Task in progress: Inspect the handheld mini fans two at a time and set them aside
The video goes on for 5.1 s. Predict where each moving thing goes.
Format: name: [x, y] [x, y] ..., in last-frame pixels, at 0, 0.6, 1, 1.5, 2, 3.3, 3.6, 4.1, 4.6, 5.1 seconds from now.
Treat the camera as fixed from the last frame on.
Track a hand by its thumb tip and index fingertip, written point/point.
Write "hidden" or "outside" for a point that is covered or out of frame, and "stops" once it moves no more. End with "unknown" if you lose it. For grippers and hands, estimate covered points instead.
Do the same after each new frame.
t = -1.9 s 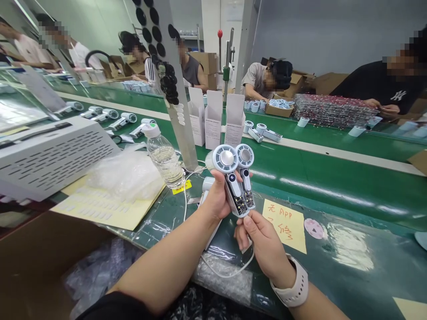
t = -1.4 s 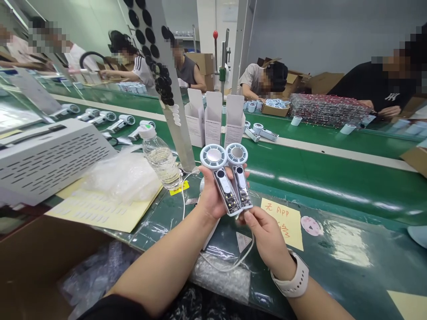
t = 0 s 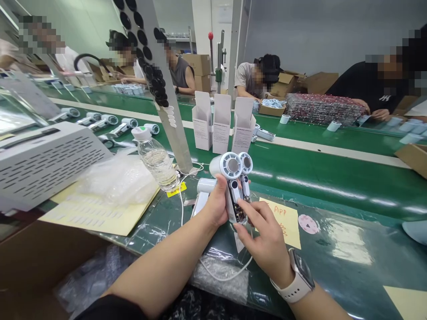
light blue handheld mini fan: [232, 184] [230, 184] [227, 183] [222, 180] [216, 174] [244, 202] [236, 190] [248, 181] [243, 180] [246, 182]
light blue handheld mini fan: [246, 176] [246, 177] [244, 179] [238, 176] [230, 169] [262, 205] [253, 184] [271, 183] [274, 184] [276, 185]
white charging cable: [228, 278] [228, 278] [229, 282] [231, 273] [225, 267] [231, 267] stops
pale pink wiping cloth: [208, 235] [208, 235] [208, 235] [208, 235] [208, 235] [279, 213] [217, 231] stops
left hand: [218, 175]/[239, 189] [210, 172]/[237, 188] [208, 169]/[235, 187] [204, 166]/[229, 179] [196, 159]/[223, 173] [237, 177]/[249, 210] [230, 182]/[246, 191] [245, 180]/[247, 188] [256, 199]/[250, 183] [258, 201]/[252, 188]
right hand: [239, 221]/[235, 200] [241, 221]/[238, 204] [255, 204]/[255, 210] [247, 207]/[249, 226] [223, 218]/[213, 218] [277, 189]/[273, 189] [264, 194]/[257, 181] [260, 205]/[260, 189] [270, 196]/[268, 190] [271, 197]/[269, 188]

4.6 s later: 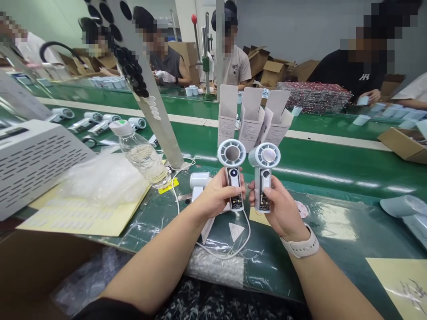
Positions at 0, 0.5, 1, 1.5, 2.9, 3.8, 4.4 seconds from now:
light blue handheld mini fan: [233, 172] [237, 173] [233, 173] [236, 173] [242, 180] [245, 180] [249, 181]
light blue handheld mini fan: [265, 173] [266, 174] [265, 176] [267, 176] [273, 182] [277, 185] [278, 186]
left hand: [247, 190]/[240, 174] [248, 191]/[242, 179] [244, 188]/[240, 174] [246, 183]/[238, 177] [251, 194]/[247, 177] [245, 179]/[242, 173] [248, 183]/[238, 179]
right hand: [261, 186]/[259, 180] [262, 187]/[260, 178] [261, 186]/[259, 179] [263, 184]/[261, 181] [279, 177]/[263, 176] [284, 177]/[274, 172] [279, 177]/[270, 176]

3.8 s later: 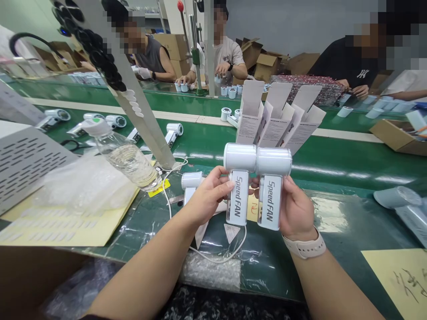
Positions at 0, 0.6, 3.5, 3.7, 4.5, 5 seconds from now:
light blue handheld mini fan: [239, 180] [243, 181] hidden outside outside [359, 206]
light blue handheld mini fan: [272, 184] [274, 184] hidden hidden outside [390, 216]

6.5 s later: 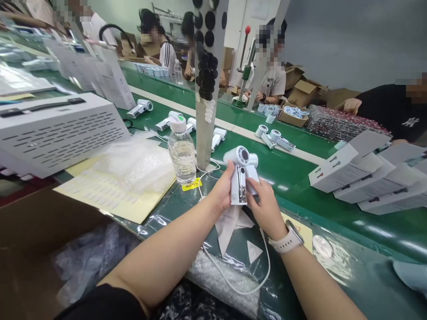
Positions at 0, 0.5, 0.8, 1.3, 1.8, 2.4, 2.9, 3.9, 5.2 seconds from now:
light blue handheld mini fan: [238, 172] [243, 171] [241, 176] [250, 183] [246, 180] [252, 186] [240, 175] [276, 218] [263, 184]
light blue handheld mini fan: [252, 173] [270, 178] [276, 183] [297, 194] [285, 190] [303, 195] [277, 182] [372, 248] [423, 234]
white charging cable: [242, 293] [245, 289] [246, 299] [246, 301] [247, 302] [248, 295] [244, 287] [247, 283] [247, 283]
pale pink wiping cloth: [229, 224] [229, 224] [229, 224] [229, 224] [229, 224] [229, 224] [229, 224] [313, 231] [245, 190]
left hand: [231, 161]/[248, 173] [236, 161]/[249, 170] [231, 163]/[248, 177] [239, 174]/[256, 191] [232, 166]/[250, 187] [237, 175]/[256, 192] [228, 160]/[245, 179] [262, 197]/[274, 229] [276, 209]/[267, 188]
right hand: [250, 192]/[247, 178] [254, 223]/[255, 226] [248, 227]/[248, 227] [252, 220]/[253, 231] [254, 220]/[246, 224] [262, 213]/[261, 228] [251, 220]/[244, 210] [316, 202]/[291, 193] [300, 213]/[295, 206]

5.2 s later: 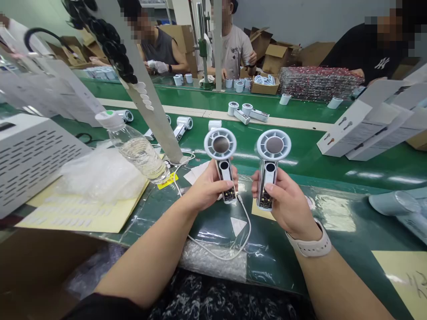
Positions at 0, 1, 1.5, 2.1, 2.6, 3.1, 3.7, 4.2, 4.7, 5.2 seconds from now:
light blue handheld mini fan: [223, 162] [226, 163] [228, 163] [228, 165] [234, 169] [237, 170] [239, 171] [238, 168] [242, 169] [242, 170]
light blue handheld mini fan: [271, 165] [266, 171] [266, 172] [267, 171] [265, 176] [275, 180] [275, 175] [269, 172] [273, 174] [270, 177]
left hand: [237, 183]/[232, 164] [235, 178]/[230, 166] [237, 176]/[231, 167] [239, 174]/[230, 166] [226, 168]/[226, 167] unknown
right hand: [262, 180]/[259, 174] [258, 184]/[256, 178] [258, 182]/[256, 177] [263, 177]/[260, 177] [273, 169]/[257, 172] [275, 173]/[266, 185] [283, 170]/[271, 170] [262, 183]/[270, 154] [280, 166]/[273, 159] [277, 169]/[265, 159]

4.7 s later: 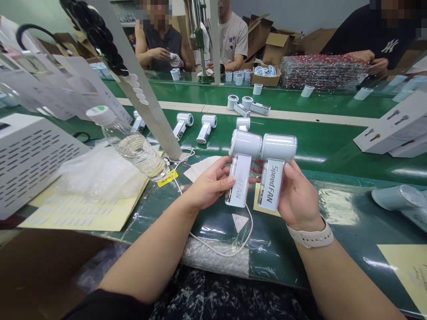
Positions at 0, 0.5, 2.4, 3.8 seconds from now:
light blue handheld mini fan: [242, 164] [242, 166] [182, 159] [222, 187]
light blue handheld mini fan: [274, 169] [271, 172] [334, 189] [347, 170]
left hand: [240, 179]/[244, 159] [240, 182]/[246, 160] [211, 165]/[203, 152] [247, 181]/[240, 169]
right hand: [282, 161]/[275, 154] [278, 164]/[266, 154] [296, 183]/[301, 175] [285, 182]/[286, 171]

